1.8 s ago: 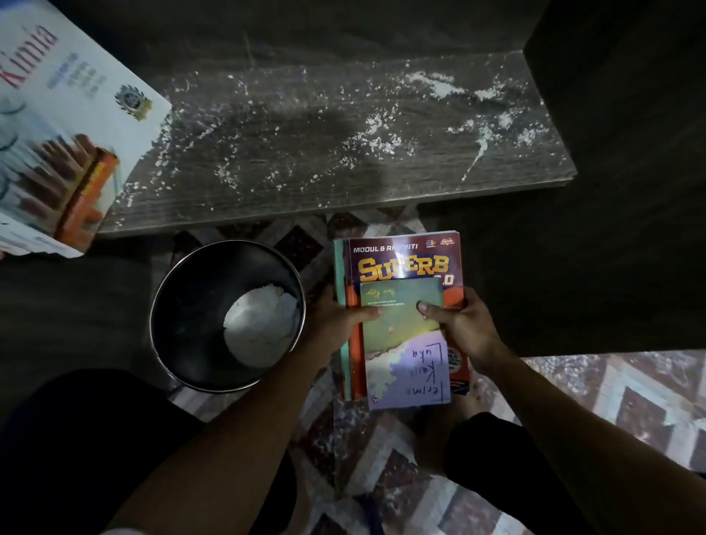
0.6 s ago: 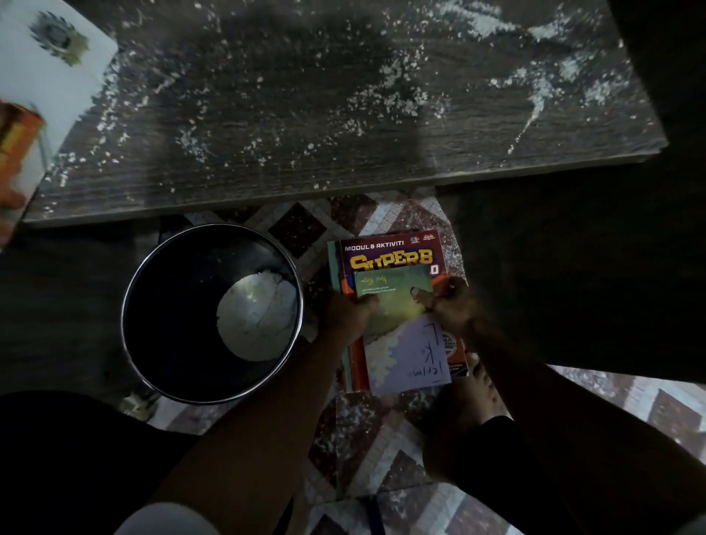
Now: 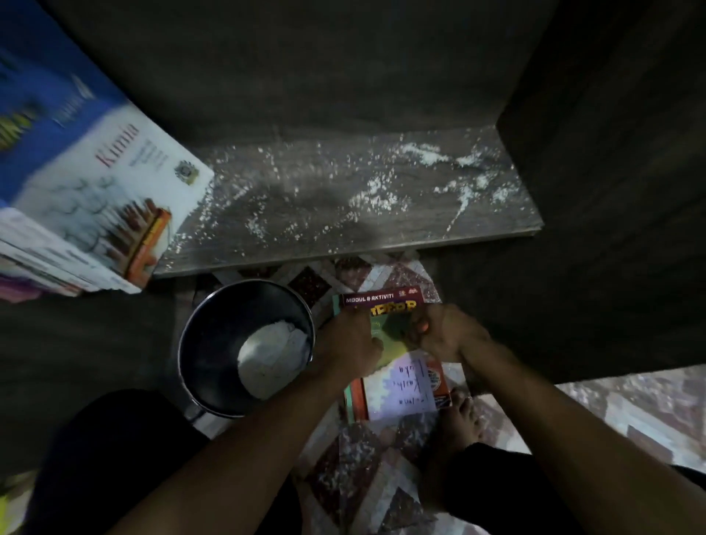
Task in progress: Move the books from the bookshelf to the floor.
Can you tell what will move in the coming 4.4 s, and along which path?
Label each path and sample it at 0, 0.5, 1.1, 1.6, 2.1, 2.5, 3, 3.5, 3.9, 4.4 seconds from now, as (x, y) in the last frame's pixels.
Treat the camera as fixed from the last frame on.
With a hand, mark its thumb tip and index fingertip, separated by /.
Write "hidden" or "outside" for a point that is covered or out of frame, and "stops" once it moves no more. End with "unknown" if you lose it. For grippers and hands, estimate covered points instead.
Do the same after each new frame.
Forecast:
book stack with blue-white Fokus Kimia cover: (88, 171) (88, 171) (88, 171) (88, 171) (88, 171) (88, 171) (148, 177) (171, 168) (177, 161) (172, 144)
left hand: (377, 334)/(366, 312) (324, 292)/(318, 252) outside outside outside outside outside outside outside (2, 89)/outside
right hand: (404, 332)/(407, 330) (362, 306)/(361, 271) outside outside outside outside outside outside outside outside

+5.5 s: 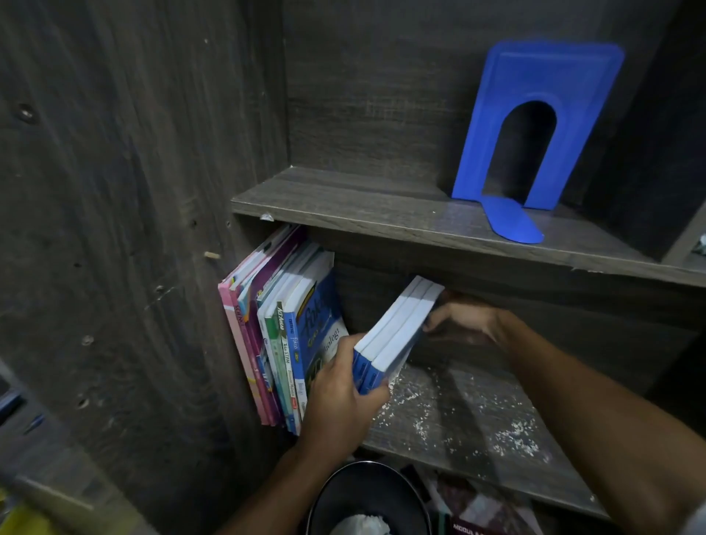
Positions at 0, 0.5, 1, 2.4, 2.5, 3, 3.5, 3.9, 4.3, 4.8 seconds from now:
book stack with blue-white Fokus Kimia cover: (392, 347) (383, 360) (404, 370) (418, 383) (424, 389) (486, 474) outside outside outside outside
left hand: (389, 379)/(371, 339) (367, 371)/(352, 331) (364, 352)/(356, 318) (380, 373)/(368, 346) (384, 375)/(371, 347) (435, 418)/(424, 401) (489, 532)/(478, 510) outside outside outside
right hand: (424, 330)/(415, 323) (427, 326)/(410, 288) (459, 355)/(458, 308) (446, 388)/(453, 372) (453, 392)/(460, 375) (533, 444)/(539, 428) outside outside outside outside

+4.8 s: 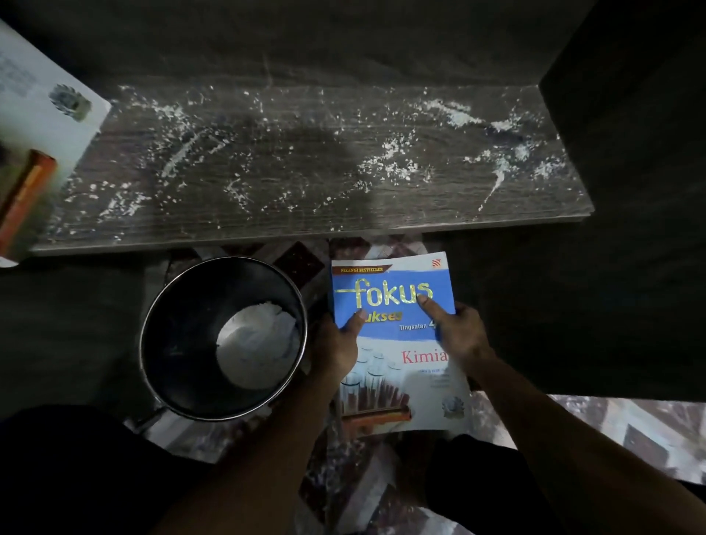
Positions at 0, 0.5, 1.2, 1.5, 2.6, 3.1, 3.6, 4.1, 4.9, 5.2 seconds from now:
book stack with blue-white Fokus Kimia cover: (398, 342) (396, 342) (394, 345) (395, 345) (343, 290) stops
book stack with Fokus Biologi fish cover: (39, 132) (39, 132) (39, 132) (39, 132) (39, 132) (39, 132) (39, 132) (39, 132) (60, 105) (61, 98)
left hand: (366, 306)/(345, 300) (361, 312)/(351, 309) (364, 335)/(335, 324) (364, 346)/(353, 342) outside unknown
right hand: (417, 301)/(421, 311) (410, 300)/(417, 316) (410, 327)/(423, 326) (409, 337)/(429, 319) (2, 342)/outside unknown

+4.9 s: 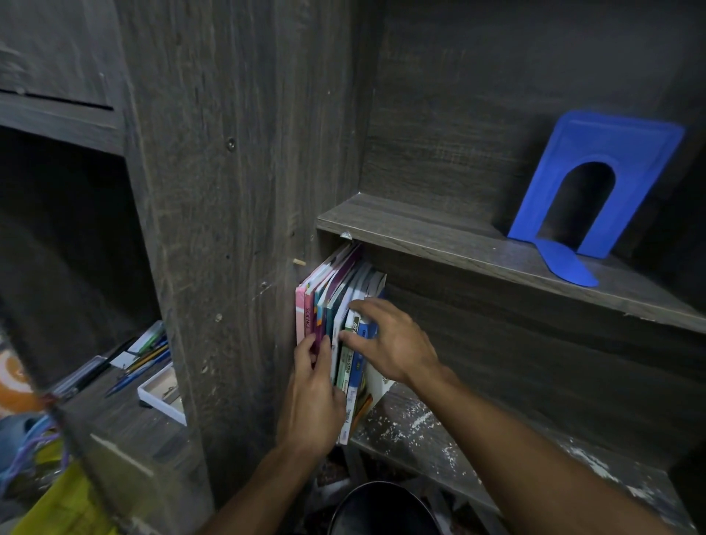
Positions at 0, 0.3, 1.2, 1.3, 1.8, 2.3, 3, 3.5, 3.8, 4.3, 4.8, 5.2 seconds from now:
book stack with Fokus Biologi fish cover: (355, 359) (358, 356) (370, 344) (370, 343) (381, 345) (382, 342) (382, 359) (397, 377) (400, 376) (397, 375) (400, 373) (427, 374)
left hand: (338, 385)/(325, 327) (350, 394)/(335, 334) (391, 341)/(355, 307) (390, 339)/(355, 305) (389, 359)/(368, 327) (394, 357)/(365, 320) (381, 362)/(365, 334) (391, 362)/(376, 332) (388, 360)/(371, 329) (380, 387)/(360, 357) (377, 375)/(358, 354) (401, 377)/(384, 349)
right hand: (340, 328)/(351, 295) (347, 332)/(356, 297) (402, 291)/(384, 291) (402, 285)/(386, 290) (411, 283)/(394, 301) (413, 275)/(402, 283) (419, 280)/(408, 292) (451, 303)/(441, 321) (438, 345)/(445, 332) (426, 364)/(438, 342) (426, 363)/(445, 340) (462, 370)/(486, 340)

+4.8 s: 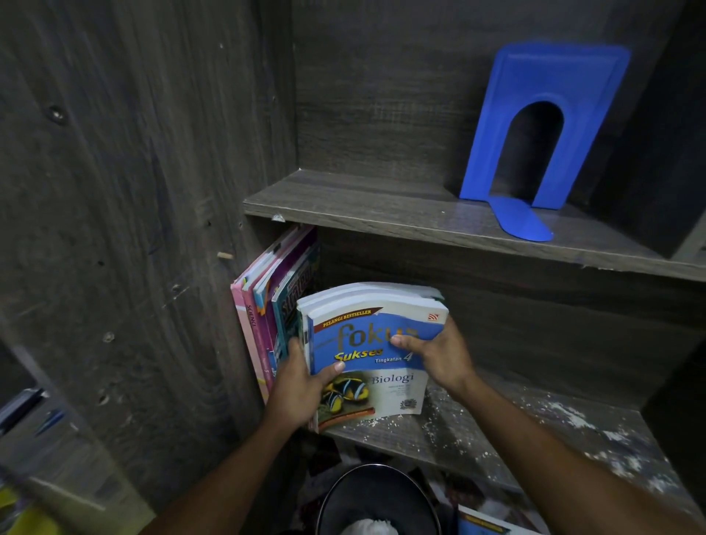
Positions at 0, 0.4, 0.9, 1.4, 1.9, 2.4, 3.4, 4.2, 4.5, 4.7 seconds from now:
book stack with Fokus Biologi fish cover: (372, 355) (398, 358) (497, 464) outside outside outside outside stops
left hand: (341, 364)/(319, 345) (363, 364)/(342, 336) (444, 446)/(424, 402) outside outside outside outside outside/(495, 531) outside outside/(535, 529)
right hand: (391, 344)/(410, 316) (425, 348)/(449, 312) (533, 444)/(569, 398) outside outside outside outside outside outside outside

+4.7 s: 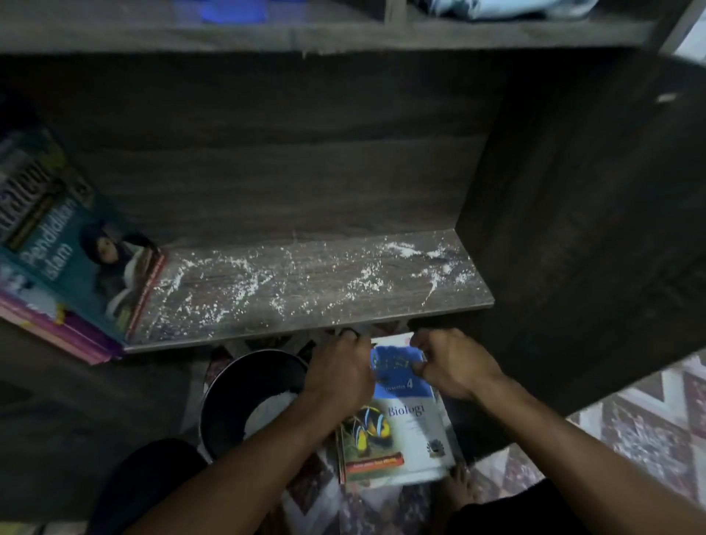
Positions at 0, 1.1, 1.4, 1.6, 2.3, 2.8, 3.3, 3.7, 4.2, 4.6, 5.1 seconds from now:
book stack with teal Strategi Pendidikan Islam cover: (75, 243) (75, 243) (75, 243) (75, 243) (75, 243) (16, 226) (28, 212) (34, 206) (44, 212) (65, 222) (79, 226)
left hand: (369, 362)/(365, 345) (5, 267)/outside outside outside (10, 279)/outside (29, 276)/outside (42, 258)/outside (4, 224)/outside outside outside outside
right hand: (412, 363)/(409, 341) (15, 232)/outside outside outside outside (20, 234)/outside (1, 203)/outside outside (15, 180)/(9, 168) (61, 174)/(19, 127) (40, 147)/(60, 133)

